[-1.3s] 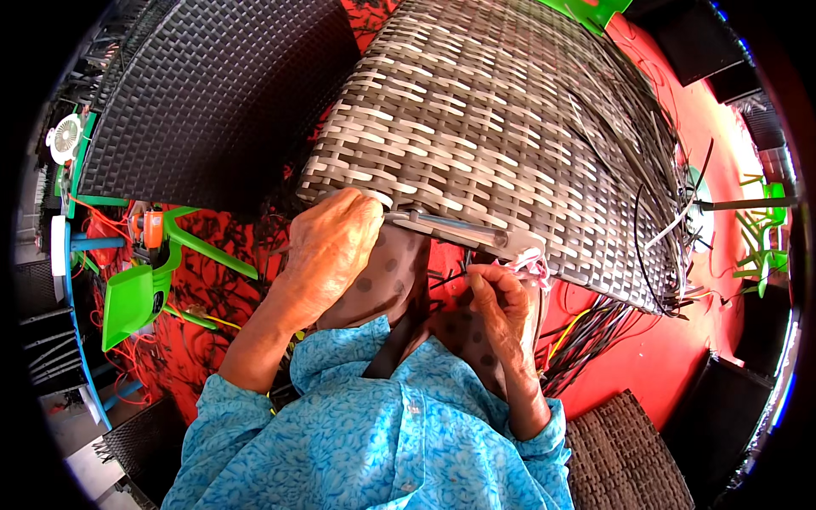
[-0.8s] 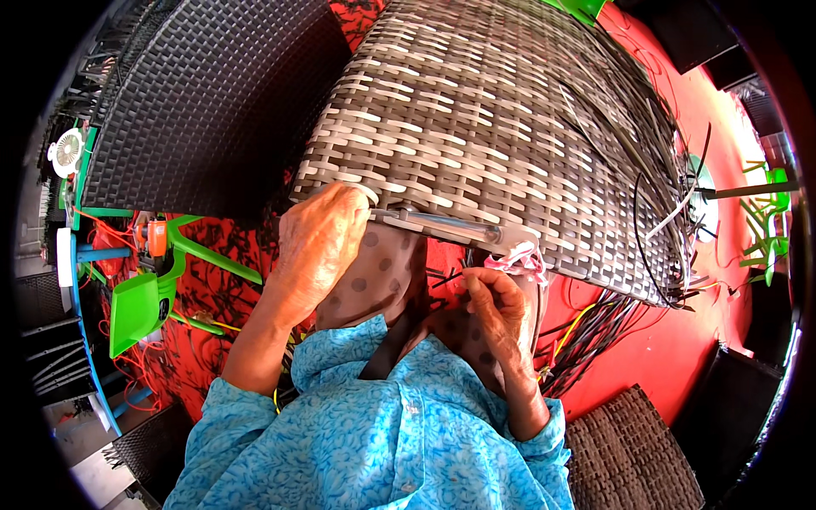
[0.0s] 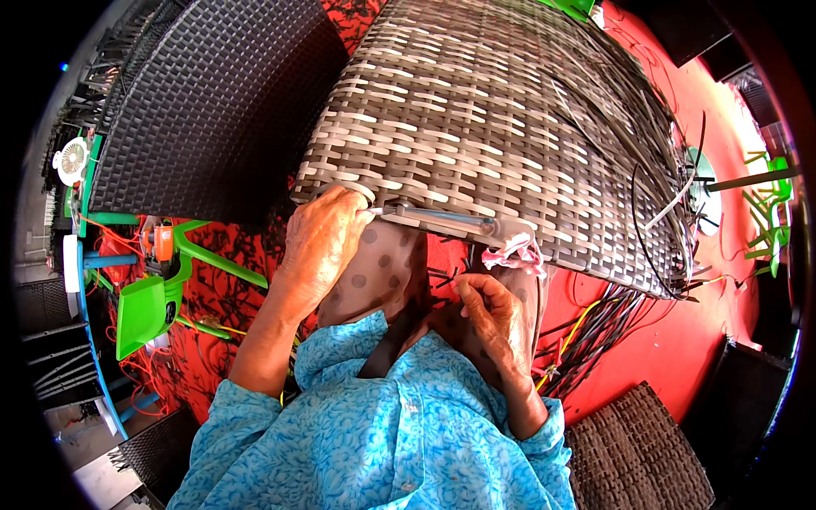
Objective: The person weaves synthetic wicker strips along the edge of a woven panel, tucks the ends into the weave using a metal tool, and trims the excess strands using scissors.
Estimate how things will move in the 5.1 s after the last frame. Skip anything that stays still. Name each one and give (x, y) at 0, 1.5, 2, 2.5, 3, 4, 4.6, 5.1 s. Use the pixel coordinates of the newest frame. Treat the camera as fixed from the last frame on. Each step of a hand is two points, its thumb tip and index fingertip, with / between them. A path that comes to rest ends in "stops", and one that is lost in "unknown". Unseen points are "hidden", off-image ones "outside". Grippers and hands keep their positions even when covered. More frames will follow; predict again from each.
metal weaving tool with pink ribbon: (462, 223) (481, 213) (408, 206) (437, 197) (660, 389) (461, 231) (621, 334) (592, 314)
long synthetic wicker strip: (375, 210) hidden hidden hidden (327, 212) (342, 204) (536, 281) (498, 254)
left hand: (363, 212)/(360, 205) (403, 204)/(393, 202) (394, 202)/(385, 194) (380, 219)/(376, 197) (266, 221)/(256, 213) (365, 180)/(366, 164) (378, 223)/(397, 196) (380, 220)/(397, 198)
right hand: (462, 284)/(456, 277) (474, 220)/(483, 206) (411, 212)/(427, 201) (427, 206)/(436, 200) (673, 370)/(669, 368) (451, 241)/(466, 237) (611, 322)/(608, 331) (581, 306)/(585, 297)

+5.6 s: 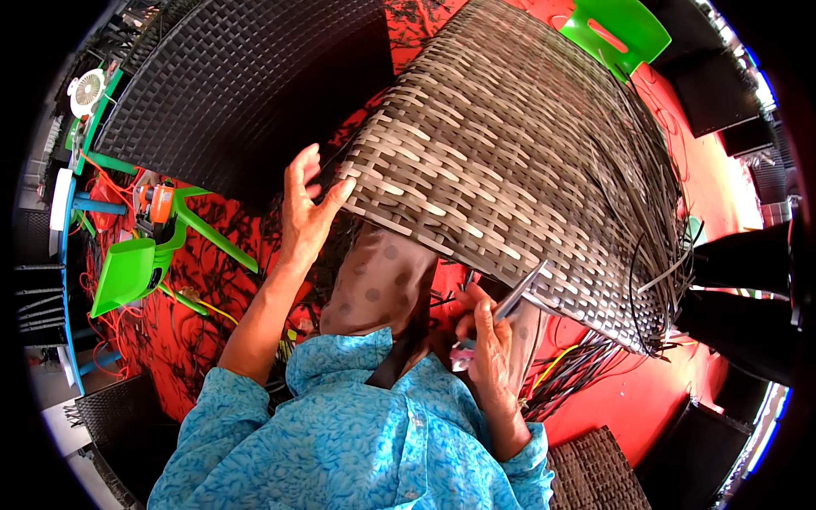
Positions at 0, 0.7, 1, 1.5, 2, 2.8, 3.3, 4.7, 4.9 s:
brown and beige woven wicker panel: (516, 166) (498, 162) (501, 165) (509, 176) (520, 173) (515, 179) (512, 182) (502, 171) (502, 174)
metal weaving tool with pink ribbon: (502, 310) (484, 300) (497, 306) (492, 297) (492, 298) (490, 294) (490, 297) (435, 298) (435, 295)
left hand: (348, 179)/(313, 144) (356, 185)/(345, 166) (361, 213)/(348, 197) (471, 208)/(475, 162) (473, 209)/(471, 168) (442, 248)/(457, 224) (431, 267)/(443, 251) (388, 255)/(396, 231) (391, 256)/(399, 233)
right hand: (485, 295)/(472, 279) (495, 258)/(472, 269) (496, 273)/(484, 298) (485, 263)/(471, 287) (487, 265)/(480, 290) (475, 263)/(468, 284) (473, 275)/(449, 294) (451, 287)/(442, 251) (452, 285)/(440, 252)

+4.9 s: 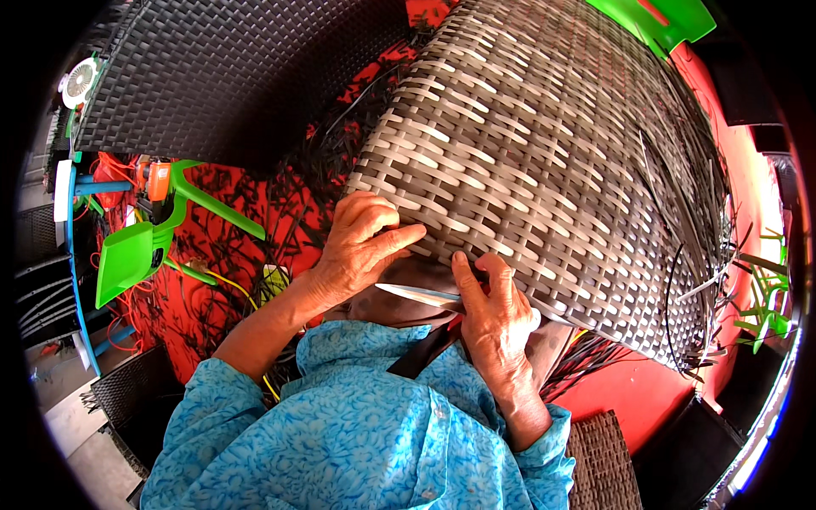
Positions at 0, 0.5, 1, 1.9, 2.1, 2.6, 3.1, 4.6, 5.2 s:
brown and beige woven wicker panel: (542, 166) (543, 166) (544, 170) (544, 170) (544, 170) (549, 164) (554, 172) (558, 186) (558, 186)
metal weaving tool with pink ribbon: (453, 302) (527, 269) (483, 230) (473, 271) (465, 290) (462, 299) (465, 340) (635, 403) (618, 430)
long synthetic wicker strip: hidden hidden hidden hidden hidden hidden (538, 310) (613, 290) (585, 279)
left hand: (405, 252)/(416, 228) (426, 236)/(424, 223) (424, 220)/(421, 208) (451, 217)/(435, 199) (436, 209)/(432, 200) (381, 243)/(396, 217) (412, 248)/(419, 228) (599, 265)/(580, 259) (462, 154)/(465, 84)
right hand: (473, 290)/(462, 253) (529, 279)/(528, 244) (470, 234)/(489, 225) (480, 265)/(468, 237) (481, 284)/(465, 242) (479, 287)/(468, 246) (469, 330)/(465, 296) (660, 392)/(656, 390) (629, 409)/(622, 401)

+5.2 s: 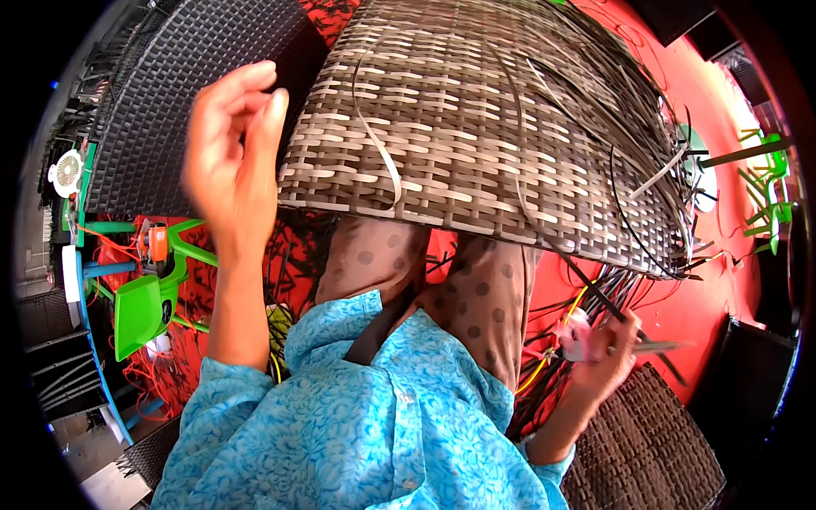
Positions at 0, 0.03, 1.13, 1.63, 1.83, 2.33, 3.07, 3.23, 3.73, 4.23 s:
metal weaving tool with pink ribbon: (625, 348) (607, 334) (491, 300) (473, 255) (473, 245) (470, 232) (470, 219) (469, 214) (477, 213) (477, 213)
long synthetic wicker strip: (529, 210) (517, 178) (184, 81) (259, 153) (277, 145) (273, 150) (286, 138) (293, 134) (274, 177) (284, 228)
left hand: (275, 109)/(265, 77) (287, 134)/(280, 95) (196, 140)/(193, 135) (395, 206)/(400, 189) (394, 207)/(398, 193) (401, 206)/(394, 201) (390, 211)/(397, 194) (397, 201)/(399, 191) (371, 194)/(387, 172) (387, 260)/(395, 231)
right hand: (629, 321)/(617, 317) (614, 313)/(603, 310) (482, 316)/(499, 279) (499, 299)/(480, 249) (505, 281)/(483, 243) (501, 260)/(482, 224) (489, 238)/(463, 216) (482, 230)/(458, 213) (444, 266)/(455, 231) (428, 259)/(419, 264)

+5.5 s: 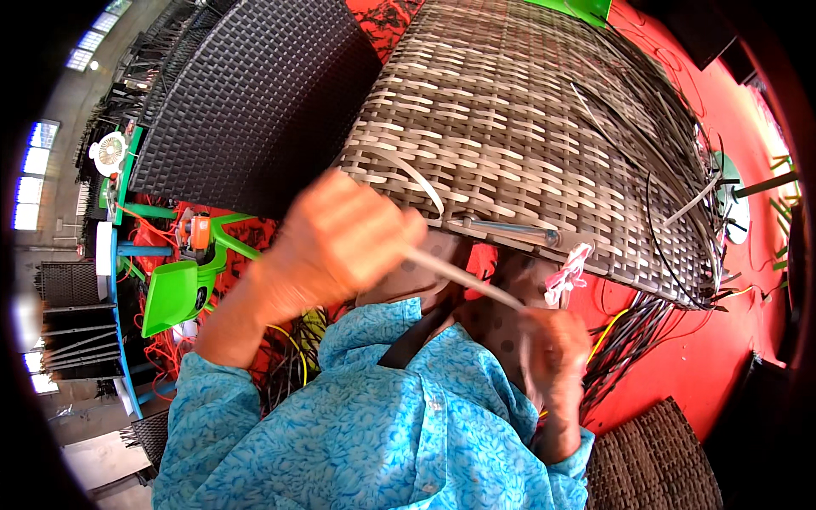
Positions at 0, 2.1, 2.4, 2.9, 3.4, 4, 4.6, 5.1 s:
long synthetic wicker strip: (453, 273) (301, 41) (257, 97) (289, 194) (283, 196) (307, 185) (324, 168) (320, 163)
right hand: (538, 326)/(532, 314) (586, 283)/(562, 290) (512, 241)/(495, 255) (453, 255)/(452, 271) (460, 259)/(458, 278) (501, 291)/(493, 298) (494, 293)/(489, 299) (551, 252)/(562, 222)

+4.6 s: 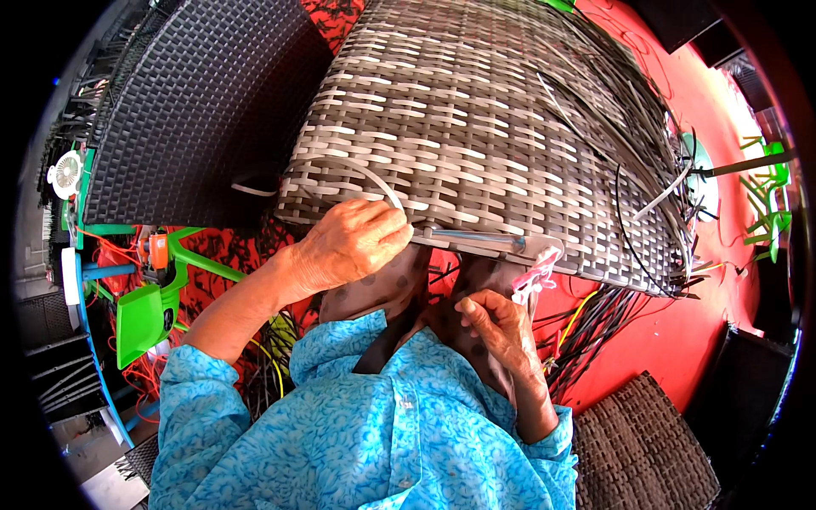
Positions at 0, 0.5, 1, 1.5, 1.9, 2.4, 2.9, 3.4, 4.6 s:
long synthetic wicker strip: (274, 187) (269, 182) (256, 184) (268, 176) (268, 181) (274, 181) (529, 251) (519, 267) (550, 268)
left hand: (390, 239)/(404, 227) (395, 238)/(407, 232) (396, 230)/(405, 224) (411, 231)/(415, 224) (414, 234)/(424, 228) (408, 238)/(421, 214) (323, 238)/(322, 239) (389, 236)/(374, 216) (400, 246)/(414, 221)
right hand: (462, 301)/(458, 305) (519, 256)/(530, 226) (499, 245)/(497, 224) (486, 240)/(486, 221) (453, 237)/(458, 226) (453, 223)/(464, 222) (707, 309)/(709, 311) (586, 280)/(598, 257) (638, 302)/(634, 313)

